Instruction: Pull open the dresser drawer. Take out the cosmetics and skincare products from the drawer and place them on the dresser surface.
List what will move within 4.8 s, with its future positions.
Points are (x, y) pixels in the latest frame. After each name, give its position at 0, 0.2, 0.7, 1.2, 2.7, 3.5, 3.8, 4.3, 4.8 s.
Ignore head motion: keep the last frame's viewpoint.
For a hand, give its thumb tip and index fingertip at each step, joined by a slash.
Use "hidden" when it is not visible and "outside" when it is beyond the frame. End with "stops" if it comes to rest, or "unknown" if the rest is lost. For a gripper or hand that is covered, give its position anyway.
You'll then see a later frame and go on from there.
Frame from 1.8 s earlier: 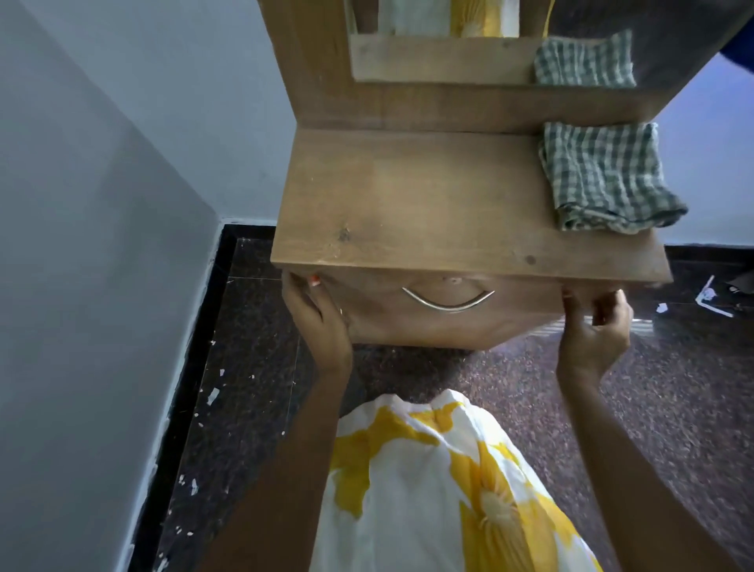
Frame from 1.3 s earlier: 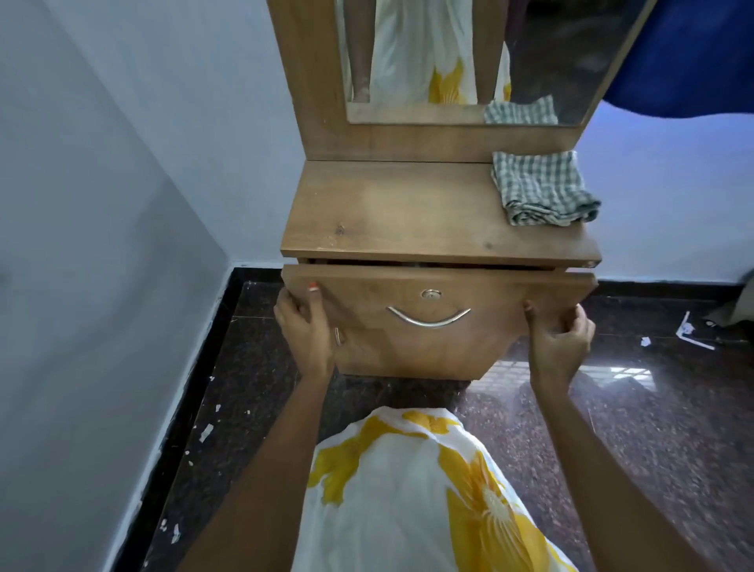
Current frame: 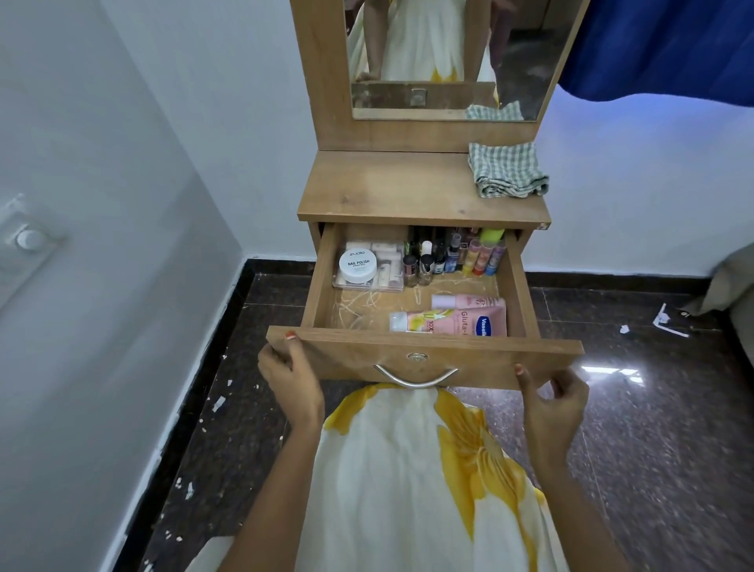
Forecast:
wooden drawer with metal handle: (419, 313) (420, 316) (420, 326) stops
pink Vaseline lotion tube: (450, 323) (450, 323) (450, 323) (450, 323) (443, 350) (454, 343) (448, 338) (409, 262) (373, 182)
small pink bottle with white cap: (467, 302) (467, 302) (467, 302) (467, 302) (456, 323) (459, 325) (457, 314) (465, 213) (444, 146)
left hand: (289, 335)/(286, 336) (283, 334)/(280, 328) (279, 330)/(285, 337) (279, 336)/(284, 346) (404, 363)/(406, 339) (405, 354)/(409, 329) (395, 343)/(400, 319) (345, 273)/(348, 255) (327, 177)/(327, 174)
right hand: (518, 368)/(551, 360) (560, 355)/(563, 348) (564, 345)/(560, 346) (558, 352)/(556, 356) (456, 330)/(450, 311) (463, 328)/(459, 321) (463, 320)/(459, 309) (467, 221)/(466, 199) (445, 158)/(447, 141)

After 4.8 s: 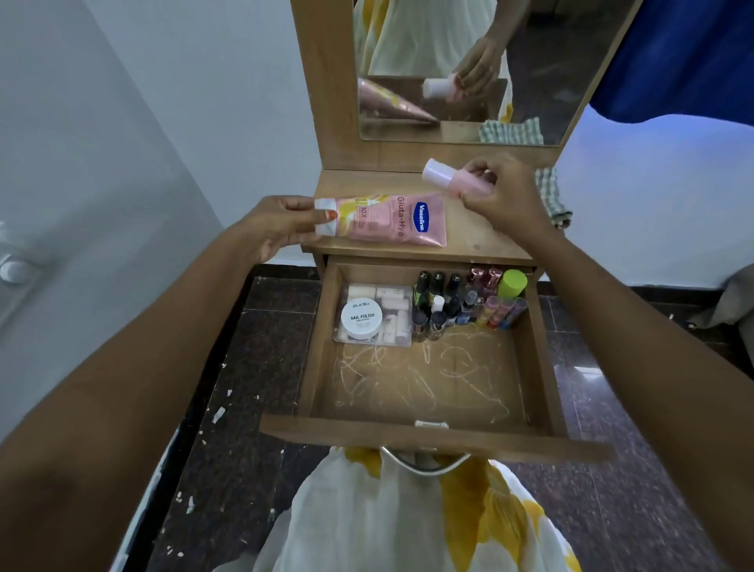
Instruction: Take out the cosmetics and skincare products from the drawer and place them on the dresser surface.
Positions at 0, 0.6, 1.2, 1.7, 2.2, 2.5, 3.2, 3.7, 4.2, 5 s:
pink Vaseline lotion tube: (384, 219) (377, 181) (388, 176) stops
small pink bottle with white cap: (462, 182) (424, 170) (431, 164) (431, 165) (451, 172) stops
gold glitter nail polish with silver cap: (419, 324) (419, 324) (419, 324) (419, 324) (419, 324) (419, 324) (418, 327) (420, 303) (427, 215) (386, 192)
rose glitter nail polish with silver cap: (437, 326) (437, 326) (437, 326) (437, 326) (437, 326) (437, 326) (435, 328) (442, 302) (462, 217) (405, 190)
left hand: (334, 214)/(334, 209) (338, 173)/(323, 152) (359, 171)/(334, 148) (349, 178)/(336, 158) (376, 256)/(380, 247) (403, 324)/(407, 303) (416, 327)/(421, 313) (418, 295)/(420, 276) (429, 209)/(425, 191) (388, 181)/(386, 168)
right hand: (463, 194)/(464, 174) (436, 189)/(433, 174) (431, 180)/(445, 167) (434, 187)/(447, 173) (437, 241)/(440, 244) (454, 306)/(448, 298) (436, 327)/(438, 313) (446, 293)/(447, 279) (465, 205)/(465, 197) (406, 181)/(406, 175)

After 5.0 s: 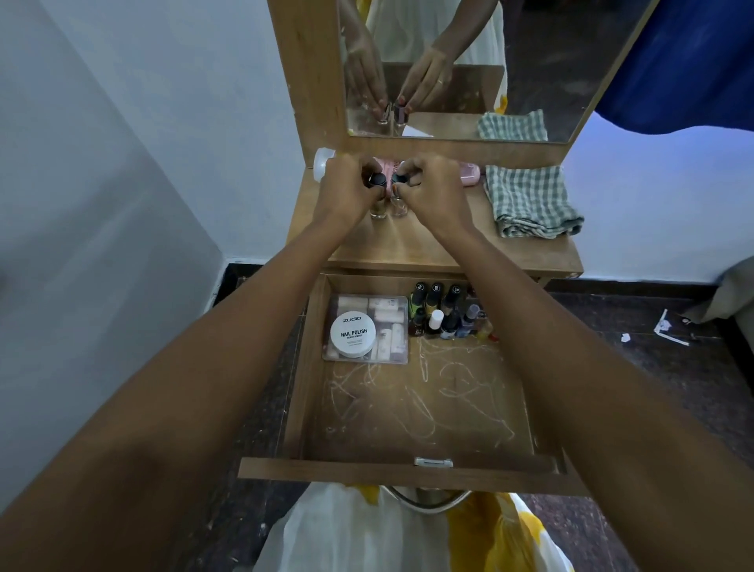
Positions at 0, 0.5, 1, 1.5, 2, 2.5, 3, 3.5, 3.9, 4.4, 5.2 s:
gold glitter nail polish with silver cap: (378, 198) (387, 196) (392, 195) stops
rose glitter nail polish with silver cap: (399, 196) (406, 196) (412, 196) stops
dark red nail polish with black cap: (418, 322) (418, 322) (418, 322) (418, 322) (418, 322) (420, 324) (419, 323) (433, 251) (440, 207) stops
black nail polish with white cap: (435, 323) (435, 323) (435, 323) (435, 323) (435, 323) (436, 325) (442, 322) (466, 259) (472, 211) (458, 200) (456, 198)
left hand: (380, 185)/(377, 170) (387, 184)/(385, 167) (392, 188)/(393, 164) (381, 187)/(381, 162) (415, 282)/(427, 274) (411, 324)/(426, 316) (413, 315)/(420, 298) (431, 228)/(431, 214) (438, 184)/(439, 169) (440, 173)/(439, 162) (437, 175)/(442, 163)
right hand: (400, 185)/(400, 178) (409, 183)/(410, 178) (422, 189)/(416, 180) (436, 194)/(430, 179) (465, 275)/(454, 273) (447, 320)/(432, 306) (444, 312)/(441, 292) (470, 239)/(469, 218) (478, 193)/(474, 177) (466, 175)/(458, 162) (458, 175)/(453, 164)

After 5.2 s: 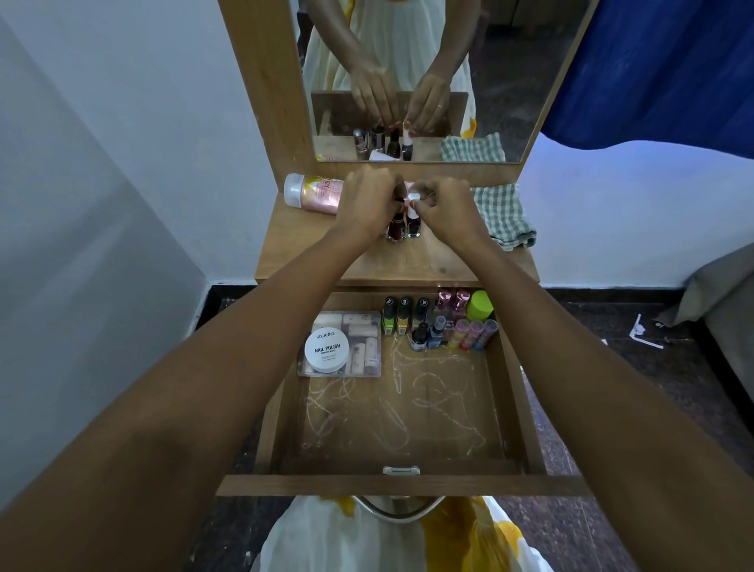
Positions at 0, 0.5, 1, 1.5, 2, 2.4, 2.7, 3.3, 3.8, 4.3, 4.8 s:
black bottle with white label: (419, 337) (419, 337) (419, 337) (422, 337) (422, 338) (418, 325) (429, 284) (424, 232) stops
small blue spray bottle: (437, 333) (437, 333) (437, 333) (436, 336) (436, 338) (444, 330) (451, 293) (449, 232) (444, 227) (443, 224) (445, 219)
left hand: (398, 195)/(402, 185) (397, 200)/(402, 187) (413, 296)/(416, 295) (415, 334)/(424, 323) (417, 331)/(421, 322) (415, 311)/(417, 296) (426, 262)/(428, 250) (422, 209)/(423, 204) (422, 208)/(420, 204) (426, 203)/(424, 200) (418, 214)/(415, 210)
right hand: (417, 195)/(413, 185) (423, 198)/(420, 178) (441, 281)/(433, 281) (444, 326)/(432, 310) (446, 326)/(435, 311) (447, 316)/(442, 300) (456, 273)/(451, 256) (458, 207)/(451, 198) (451, 202)/(444, 191) (453, 200)/(442, 193) (469, 206)/(459, 190)

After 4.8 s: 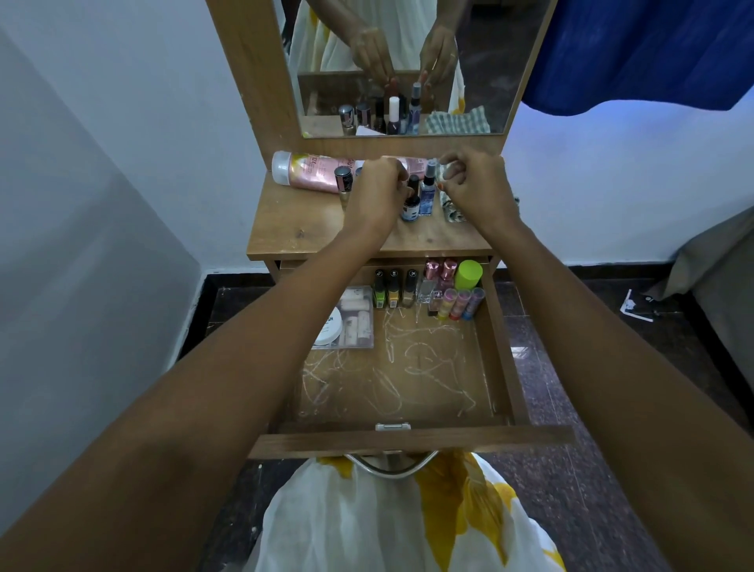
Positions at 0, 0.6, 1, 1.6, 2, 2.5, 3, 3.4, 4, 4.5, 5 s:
brown lip balm with black base: (435, 303) (435, 303) (435, 303) (438, 303) (427, 291) (383, 236) (353, 209) (347, 201) (345, 201) (344, 194) (344, 194)
lip balm with yellow base: (447, 303) (447, 303) (445, 308) (446, 309) (442, 300) (401, 241) (367, 205) (359, 203) (359, 200) stops
left hand: (402, 183)/(400, 181) (419, 276)/(426, 275) (417, 297)/(429, 292) (424, 302)/(437, 298) (419, 291)/(419, 288) (381, 231)/(376, 216) (345, 200)/(344, 195) (334, 187)/(338, 181) (328, 192)/(335, 188) (354, 225)/(357, 215) (413, 287)/(422, 284)
right hand: (452, 174)/(442, 160) (464, 268)/(454, 267) (449, 293)/(442, 278) (456, 299)/(449, 289) (452, 288)/(446, 274) (409, 230)/(408, 214) (372, 183)/(368, 183) (364, 173)/(359, 172) (366, 176)/(357, 161) (410, 199)/(397, 201) (474, 269)/(461, 268)

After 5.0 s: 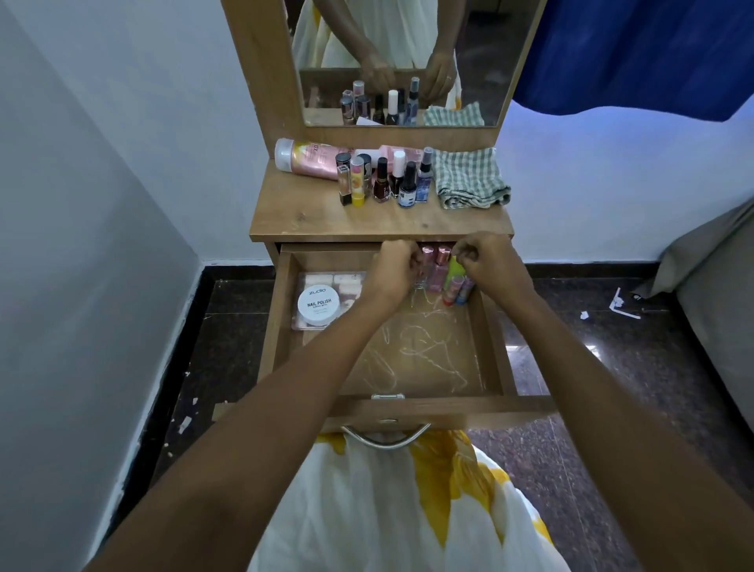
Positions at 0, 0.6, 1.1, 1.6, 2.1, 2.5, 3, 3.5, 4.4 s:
lip balm with red base: (452, 291) (453, 291) (451, 291) (431, 249) (388, 198) (375, 189) stops
lip balm with blue base: (465, 291) (465, 290) (464, 291) (452, 254) (411, 196) (389, 184) stops
left hand: (409, 269)/(418, 267) (450, 282)/(455, 278) (448, 285)/(452, 282) (430, 235)/(428, 228) (382, 180)/(382, 175) (369, 165)/(370, 155) (370, 163)/(368, 153) (366, 162)/(366, 148) (376, 254)/(377, 256)
right hand: (467, 253)/(455, 252) (476, 283)/(472, 274) (472, 282)/(469, 277) (463, 233)/(459, 227) (419, 177)/(415, 171) (395, 162)/(390, 160) (390, 167)/(387, 164) (392, 166)/(387, 162) (404, 254)/(400, 253)

